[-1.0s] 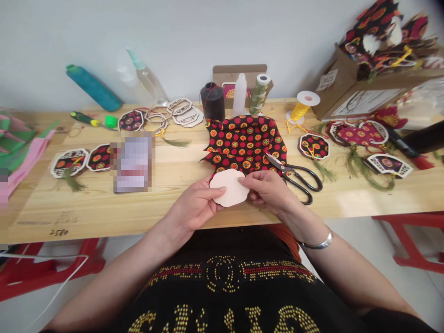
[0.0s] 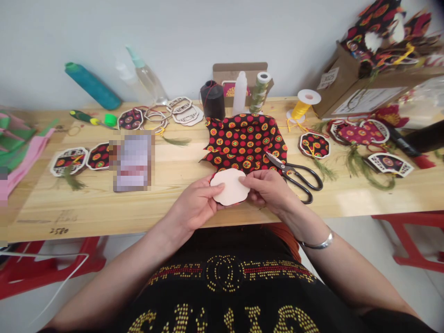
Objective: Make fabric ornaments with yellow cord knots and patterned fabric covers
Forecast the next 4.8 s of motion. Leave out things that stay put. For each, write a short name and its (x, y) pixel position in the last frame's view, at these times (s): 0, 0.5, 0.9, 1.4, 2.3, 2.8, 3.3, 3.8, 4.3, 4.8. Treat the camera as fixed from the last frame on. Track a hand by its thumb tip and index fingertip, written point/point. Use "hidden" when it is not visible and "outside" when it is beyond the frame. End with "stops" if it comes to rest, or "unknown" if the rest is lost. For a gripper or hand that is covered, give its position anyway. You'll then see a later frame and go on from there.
pale octagonal ornament plaque: (230, 187) (230, 187) (230, 188) (227, 190) (221, 183) (220, 183) (218, 180) (218, 183) stops
black-handled scissors: (293, 172) (293, 172) (293, 172) (293, 172) (288, 169) (304, 167) (272, 199) (260, 184) stops
left hand: (229, 186)/(234, 171) (226, 183)/(234, 171) (232, 187)/(235, 173) (233, 191)/(234, 177) (225, 184)/(224, 168) (224, 184)/(222, 168) stops
right hand: (238, 177)/(249, 186) (238, 179)/(250, 188) (237, 180)/(249, 188) (236, 180)/(246, 188) (297, 181)/(292, 175) (293, 180)/(296, 168) (273, 199)/(263, 219) (262, 179)/(249, 208) (255, 186)/(244, 207) (254, 188)/(247, 209)

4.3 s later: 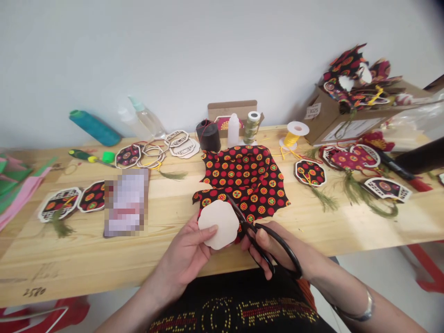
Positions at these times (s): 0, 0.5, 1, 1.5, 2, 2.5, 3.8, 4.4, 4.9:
pale octagonal ornament plaque: (218, 225) (218, 226) (219, 227) (220, 231) (219, 231) (219, 232) (217, 238) (219, 242) (219, 244)
black-handled scissors: (258, 235) (261, 237) (265, 231) stops
left hand: (222, 225)/(219, 202) (222, 228)/(219, 204) (221, 229)/(220, 207) (222, 233)/(221, 211) (222, 234)/(220, 212) (220, 234)/(221, 211) (218, 241)/(223, 211) (220, 246)/(226, 215) (220, 248)/(227, 215)
right hand: (255, 233)/(246, 252) (254, 235)/(250, 253) (261, 228)/(256, 250) (260, 228)/(262, 250) (260, 235)/(263, 248) (262, 233)/(264, 245) (258, 239)/(271, 249) (260, 249)/(278, 241) (262, 250)/(278, 241)

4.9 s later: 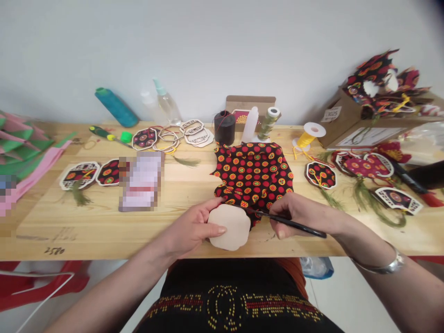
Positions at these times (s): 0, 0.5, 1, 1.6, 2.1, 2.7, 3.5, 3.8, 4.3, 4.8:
pale octagonal ornament plaque: (229, 228) (231, 229) (231, 228) (232, 228) (232, 229) (232, 229) (233, 233) (233, 234) (234, 239) (234, 242)
black-handled scissors: (279, 219) (280, 218) (280, 218) (280, 217) (281, 217) (279, 218) (283, 221) (284, 221) (284, 223) (288, 223)
left hand: (230, 231)/(238, 203) (232, 232)/(240, 208) (232, 232)/(240, 205) (233, 231)/(235, 195) (233, 232)/(236, 198) (233, 231)/(236, 197) (232, 234)/(238, 202) (234, 237)/(242, 204) (233, 242)/(243, 212) (235, 245)/(248, 214)
right hand: (271, 238)/(285, 233) (269, 237)/(281, 233) (268, 236)/(281, 233) (269, 236)/(283, 231) (272, 238)/(285, 228) (265, 235)/(282, 230) (274, 243)/(290, 232) (274, 241)/(292, 231) (274, 246)/(288, 235) (277, 244)/(298, 228)

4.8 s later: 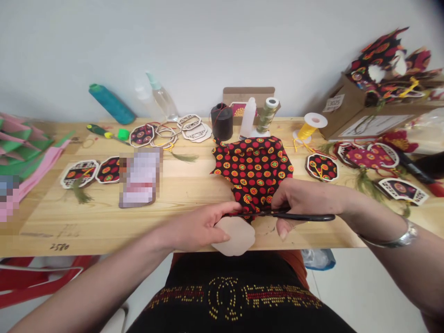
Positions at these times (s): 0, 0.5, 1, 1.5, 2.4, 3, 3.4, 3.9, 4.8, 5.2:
pale octagonal ornament plaque: (233, 236) (232, 234) (234, 235) (234, 236) (230, 230) (232, 231) (236, 233) (235, 233) (233, 214) (233, 214)
black-handled scissors: (286, 216) (284, 216) (286, 218) (282, 218) (298, 185) (277, 171) stops
left hand: (233, 239)/(247, 208) (229, 238)/(246, 206) (229, 239)/(240, 200) (233, 238)/(247, 204) (229, 233)/(244, 201) (233, 234)/(243, 191) (230, 234)/(240, 197) (230, 233)/(246, 202) (234, 221)/(237, 204) (233, 216)/(238, 204)
right hand: (275, 237)/(297, 221) (273, 238)/(295, 220) (277, 244)/(294, 223) (270, 240)/(290, 224) (290, 194)/(301, 192) (245, 228)/(246, 213) (237, 231)/(247, 230) (239, 225)/(238, 231) (242, 204)/(239, 207) (242, 204)/(239, 207)

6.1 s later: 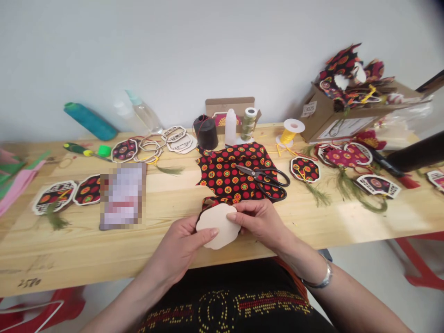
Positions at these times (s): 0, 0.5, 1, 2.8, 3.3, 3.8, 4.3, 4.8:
pale octagonal ornament plaque: (218, 226) (219, 225) (219, 225) (209, 236) (214, 241) (207, 235) (210, 236) (210, 238)
black-handled scissors: (262, 177) (262, 177) (262, 177) hidden (267, 226) (277, 219) (280, 225) (276, 225)
left hand: (222, 229)/(226, 215) (224, 226)/(230, 213) (223, 226)/(226, 209) (210, 237)/(215, 216) (215, 243)/(222, 224) (208, 237)/(214, 216) (212, 237)/(218, 220) (212, 241)/(218, 219)

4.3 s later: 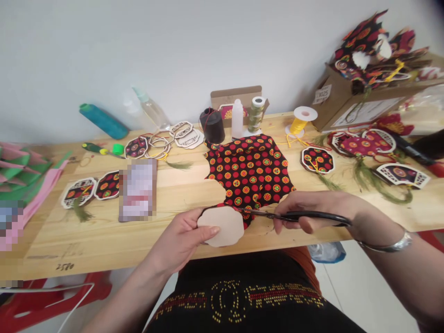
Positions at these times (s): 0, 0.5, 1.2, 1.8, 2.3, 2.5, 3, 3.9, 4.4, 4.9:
pale octagonal ornament plaque: (221, 227) (221, 229) (222, 230) (222, 231) (223, 234) (222, 235) (223, 239) (228, 237) stops
black-handled scissors: (291, 216) (288, 216) (288, 216) (290, 220) (284, 225) (280, 224) (280, 224) (283, 227) (280, 225) (283, 227)
left hand: (222, 228)/(227, 212) (222, 231)/(228, 211) (222, 234)/(229, 214) (220, 233)/(228, 214) (221, 238)/(227, 217) (221, 239)/(228, 217) (221, 243)/(230, 225) (227, 241)/(238, 226) (228, 240)/(238, 224) (230, 240)/(241, 227)
right hand: (302, 234)/(280, 235) (298, 229)/(276, 236) (300, 232)/(274, 236) (303, 245)/(279, 238) (309, 232)/(272, 244) (304, 238)/(271, 243) (303, 245)/(270, 242) (279, 255)/(294, 235) (279, 247)/(292, 241) (282, 263)/(287, 241)

